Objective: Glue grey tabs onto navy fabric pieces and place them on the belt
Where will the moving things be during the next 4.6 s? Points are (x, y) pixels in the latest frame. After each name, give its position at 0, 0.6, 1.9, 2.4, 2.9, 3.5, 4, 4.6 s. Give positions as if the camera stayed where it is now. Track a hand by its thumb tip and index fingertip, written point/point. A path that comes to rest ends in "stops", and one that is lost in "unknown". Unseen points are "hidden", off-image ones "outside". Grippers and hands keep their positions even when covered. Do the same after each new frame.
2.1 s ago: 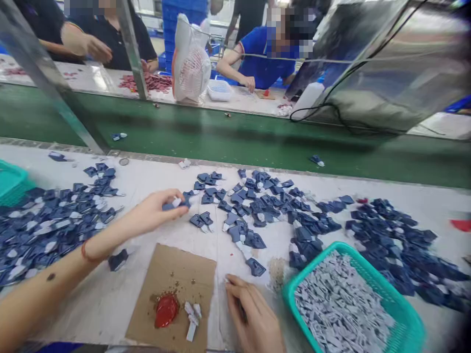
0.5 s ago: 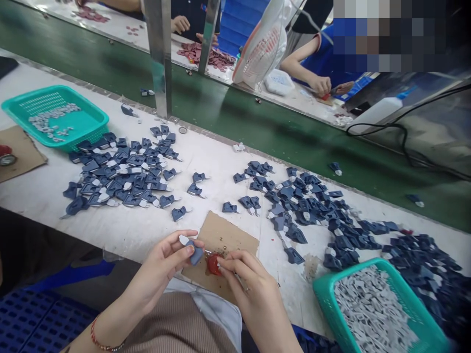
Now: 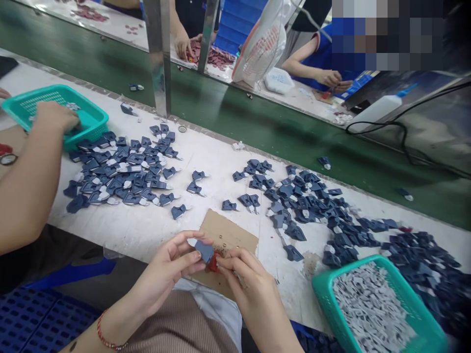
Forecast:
navy fabric piece: (202, 250) (207, 257) (217, 257) (200, 208) (206, 118) (197, 115) (189, 112) (189, 112)
navy fabric piece: (325, 162) (325, 162) (325, 162) (325, 162) (325, 162) (325, 162) (379, 118) (243, 182)
small grey tab: (218, 263) (235, 264) (235, 269) hidden hidden hidden hidden hidden
small grey tab: hidden hidden hidden hidden hidden (368, 295) (280, 283) (267, 263)
left hand: (203, 248)/(207, 235) (211, 241)/(216, 252) (243, 269)/(246, 251) (230, 208)/(225, 196) (229, 120)/(226, 118) (249, 133)/(251, 125) (260, 130)/(261, 129) (242, 179)/(235, 174)
right hand: (226, 263)/(217, 269) (239, 264)/(234, 259) (234, 268)/(232, 260) (300, 272)/(291, 265) (378, 314)/(363, 307) (375, 300)/(361, 296) (290, 286)/(273, 276) (270, 269)/(264, 263)

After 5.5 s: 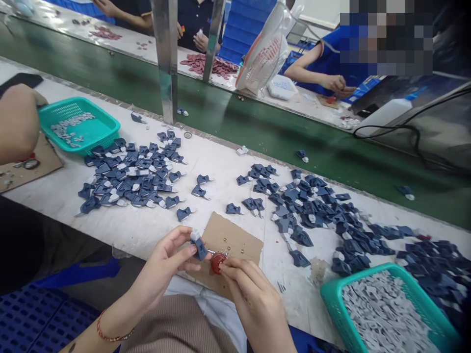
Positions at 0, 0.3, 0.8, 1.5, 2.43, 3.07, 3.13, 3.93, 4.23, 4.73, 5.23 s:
navy fabric piece: (199, 246) (206, 249) (219, 258) (231, 264) (233, 160) (230, 140) (230, 138) (227, 116) (227, 116) (227, 116) hidden
navy fabric piece: (302, 156) (302, 156) (302, 156) (302, 156) (302, 156) (302, 156) (302, 156) (310, 125) (267, 198) (216, 261) (216, 260)
small grey tab: (222, 265) (224, 266) (240, 266) (236, 268) hidden hidden hidden hidden hidden hidden hidden
small grey tab: hidden hidden hidden hidden hidden hidden hidden (375, 296) (297, 274) (277, 262) (272, 266)
left hand: (201, 241)/(197, 236) (208, 248)/(205, 239) (222, 260)/(213, 254) (236, 269)/(225, 261) (235, 167)/(230, 155) (245, 126)/(242, 126) (247, 129)/(247, 129) (256, 121)/(253, 129) (245, 180)/(239, 190) (219, 237)/(215, 245) (213, 248)/(212, 243)
right hand: (229, 273)/(218, 270) (229, 274)/(220, 274) (242, 266)/(241, 272) (238, 271)/(237, 275) (390, 317)/(364, 300) (369, 294)/(358, 292) (366, 293)/(359, 295) (381, 300)/(369, 293) (307, 281)/(295, 280) (280, 265)/(275, 256) (282, 271)/(272, 269)

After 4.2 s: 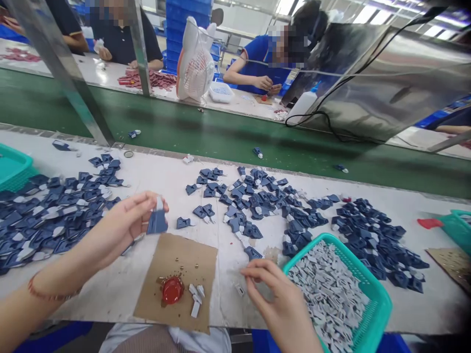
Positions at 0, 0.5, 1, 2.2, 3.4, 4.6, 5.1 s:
navy fabric piece: (157, 219) (146, 293) (156, 288) (157, 293) (183, 292) (149, 134) (126, 133)
navy fabric piece: (258, 153) (258, 153) (258, 153) (258, 153) (258, 153) (258, 153) (196, 130)
small grey tab: (242, 272) (228, 263) (225, 269) (163, 293) (168, 303) hidden hidden
left hand: (161, 196)/(162, 207) (144, 265)/(148, 272) (144, 277)/(149, 270) (137, 297)/(136, 285) (165, 304)/(162, 290) (164, 130)/(161, 130) (172, 141)/(176, 136)
right hand: (251, 275)/(242, 278) (230, 266)/(226, 258) (232, 272)/(226, 272) (170, 296)/(161, 301) (164, 313)/(173, 310) (326, 291)/(318, 285) (303, 263)/(298, 267)

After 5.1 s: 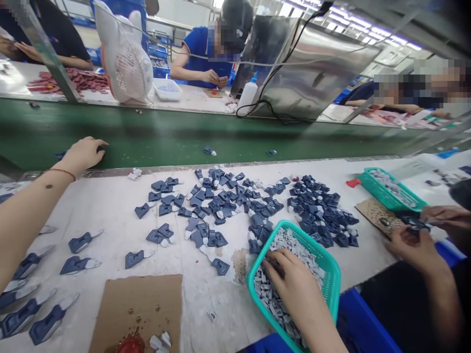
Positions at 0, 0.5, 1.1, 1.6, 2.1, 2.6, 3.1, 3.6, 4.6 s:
navy fabric piece: (102, 148) (77, 191) outside outside outside outside outside outside outside
small grey tab: hidden (246, 267) (161, 306) (160, 304) outside outside outside outside outside
left hand: (109, 156)/(113, 148) (115, 173)/(121, 172) (65, 336)/(70, 319) outside/(74, 341) outside/(62, 346) outside outside outside outside
right hand: (265, 258)/(262, 261) (249, 274)/(251, 267) (170, 314)/(158, 317) (164, 308)/(161, 303) outside outside outside outside outside

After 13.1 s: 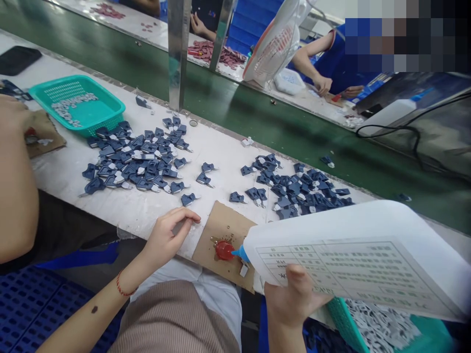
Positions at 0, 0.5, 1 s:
white glue bottle with blue nozzle: (350, 257) (347, 253) (315, 234)
left hand: (191, 217)/(199, 223) (191, 218)/(199, 223) (230, 230)/(243, 204)
right hand: (286, 251)/(329, 232) (297, 249)/(329, 231) (348, 229)/(311, 211)

